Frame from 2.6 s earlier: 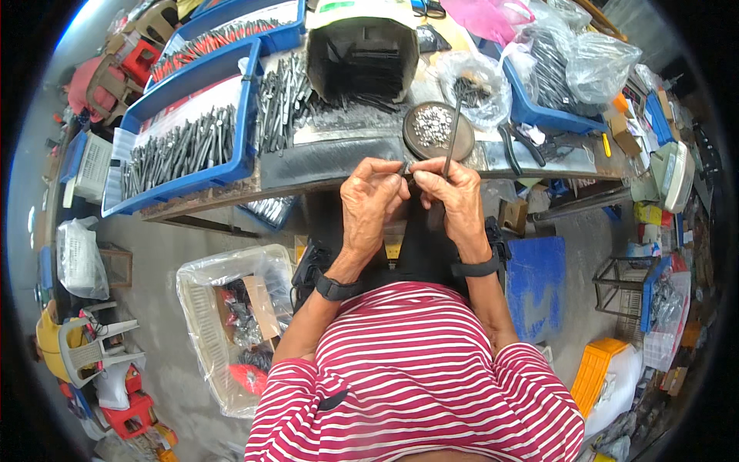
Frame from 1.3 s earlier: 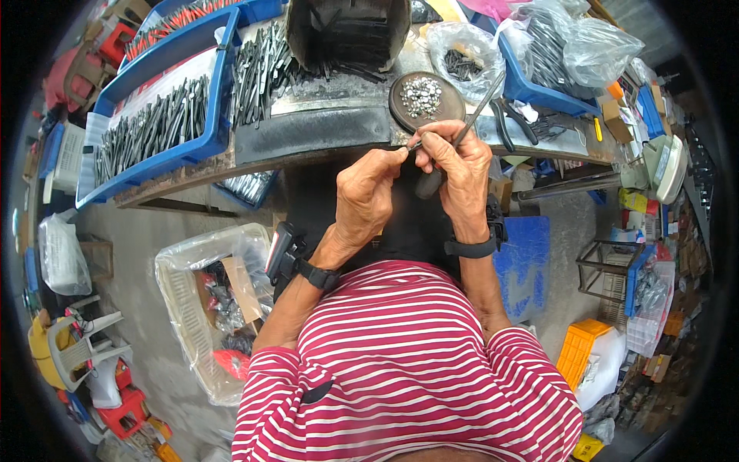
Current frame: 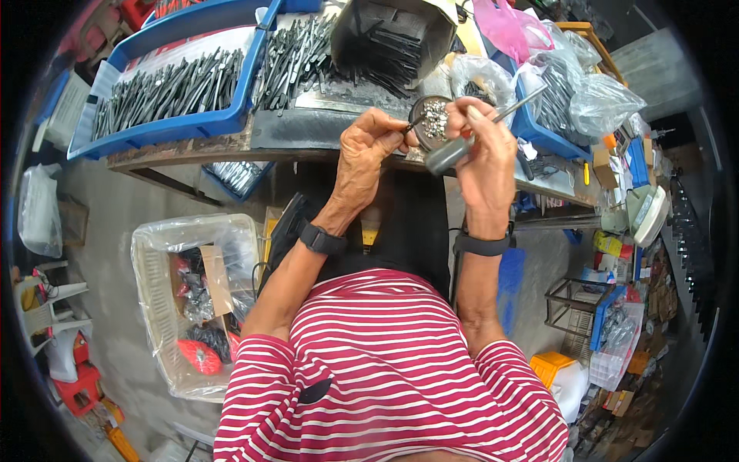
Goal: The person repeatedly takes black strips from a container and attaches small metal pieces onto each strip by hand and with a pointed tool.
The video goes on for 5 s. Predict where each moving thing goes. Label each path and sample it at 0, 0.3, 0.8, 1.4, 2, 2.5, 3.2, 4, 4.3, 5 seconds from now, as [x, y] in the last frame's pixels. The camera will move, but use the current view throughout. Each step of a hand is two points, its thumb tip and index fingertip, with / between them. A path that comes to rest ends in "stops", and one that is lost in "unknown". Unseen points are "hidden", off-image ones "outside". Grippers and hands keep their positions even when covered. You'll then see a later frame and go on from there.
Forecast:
metal file with dark handle: [479, 133] [509, 99] [543, 106] [503, 106] [487, 139] [518, 102] [517, 120] [492, 156] [488, 153] [470, 145]
black strip: [409, 127] [412, 127] [412, 129] [415, 128] [412, 130] [413, 126] [417, 131] [409, 136] [402, 141] [398, 144]
left hand: [406, 134]/[404, 129] [405, 133]/[404, 130] [404, 134]/[404, 130] [407, 135]/[408, 132] [409, 135]/[410, 128] [405, 132]/[406, 127] [410, 133]/[412, 130] [408, 140]/[407, 132] [399, 147]/[402, 139] [395, 152]/[395, 144]
right hand: [471, 111]/[460, 101] [493, 84]/[484, 70] [519, 90]/[522, 74] [477, 93]/[476, 93] [475, 130]/[466, 128] [501, 87]/[493, 80] [498, 103]/[496, 103] [465, 146]/[468, 134] [465, 147]/[463, 142] unknown

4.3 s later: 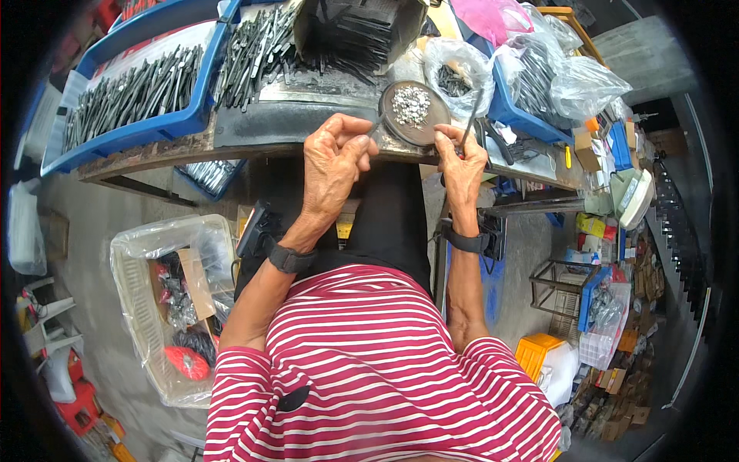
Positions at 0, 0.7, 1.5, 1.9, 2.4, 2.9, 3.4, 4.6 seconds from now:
metal file with dark handle: [464, 139] [445, 131] [421, 123] [443, 119] [443, 142] [438, 145] [441, 138] [419, 130]

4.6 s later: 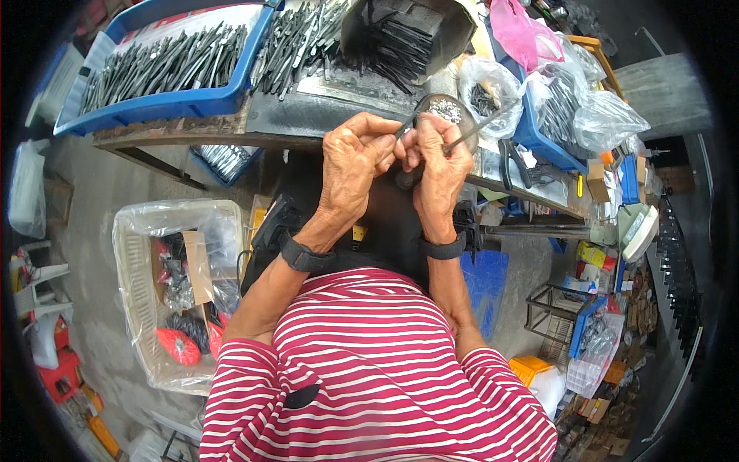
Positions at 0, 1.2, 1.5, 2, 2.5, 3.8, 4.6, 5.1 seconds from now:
metal file with dark handle: [453, 144] [415, 128] [420, 136] [425, 146] [455, 157] [483, 101] [483, 96] [500, 130]
black strip: [402, 129] [377, 126] [310, 46] hidden hidden hidden hidden hidden
left hand: [395, 135]/[398, 126] [375, 121]/[376, 114] [300, 57]/[313, 38] [294, 51]/[307, 27] [381, 85]/[399, 75] [377, 95]/[395, 89] [394, 92]/[403, 87] [404, 109]/[404, 107]
right hand: [421, 126]/[422, 116] [394, 115]/[387, 137] [393, 135]/[389, 146] [395, 148]/[392, 156] [429, 154]/[420, 161] [480, 107]/[481, 111] [481, 108]/[487, 107] [469, 125]/[471, 125]

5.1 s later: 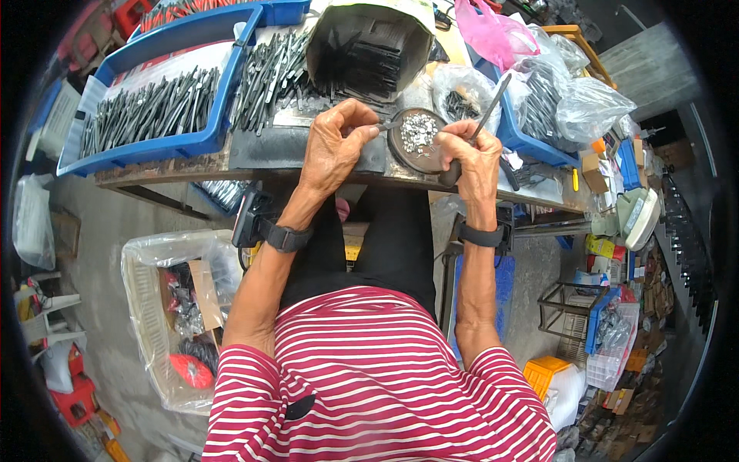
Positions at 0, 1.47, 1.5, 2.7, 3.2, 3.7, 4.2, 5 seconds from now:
metal file with dark handle: [475, 135] [381, 168] [380, 174] [411, 162] [433, 153] [449, 153] [417, 168] [415, 175]
black strip: [385, 126] [349, 178] [349, 180] [365, 192] [370, 185] [371, 186] [362, 182] [363, 183]
small metal piece: hidden [366, 192] [367, 195] [383, 202] [389, 198] [388, 197] hidden hidden
left hand: [375, 129]/[374, 126] [359, 182]/[358, 190] [359, 184]/[359, 195] [372, 201]/[372, 206] [378, 195]/[378, 199] [377, 196]/[375, 200] [371, 186]/[369, 194] [371, 188]/[369, 198]
right hand: [443, 135]/[445, 135] [374, 193]/[379, 188] [374, 195]/[380, 189] [418, 170]/[422, 157] [423, 169]/[427, 162] [418, 165]/[420, 165] [373, 176]/[377, 176] [375, 176]/[378, 179]

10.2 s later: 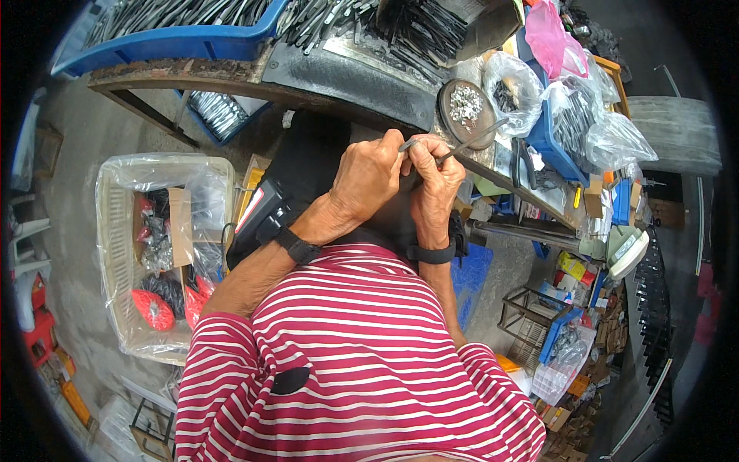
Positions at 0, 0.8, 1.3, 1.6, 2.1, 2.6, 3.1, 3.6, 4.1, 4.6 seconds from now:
metal file with dark handle: [454, 151] [445, 147] [444, 148] [446, 148] [446, 145] [444, 150] [456, 157] [472, 160] [469, 161] [464, 162]
black strip: [405, 147] [400, 144] [400, 145] [402, 145] [393, 149] [390, 139] [398, 142] [403, 156] stops
left hand: [403, 153]/[399, 150] [390, 152]/[386, 148] [386, 153]/[384, 149] [388, 155]/[386, 152] [394, 151]/[390, 153] [399, 148]/[393, 153] [398, 150]/[394, 158] [399, 160]/[394, 167] stops
right hand: [417, 146]/[411, 150] [410, 145]/[404, 147] [410, 148]/[404, 150] [413, 146]/[404, 149] [407, 145]/[407, 148] [411, 151]/[404, 149] [423, 150]/[419, 148] [440, 145]/[433, 136] [436, 144]/[429, 135] [429, 146]/[424, 137]

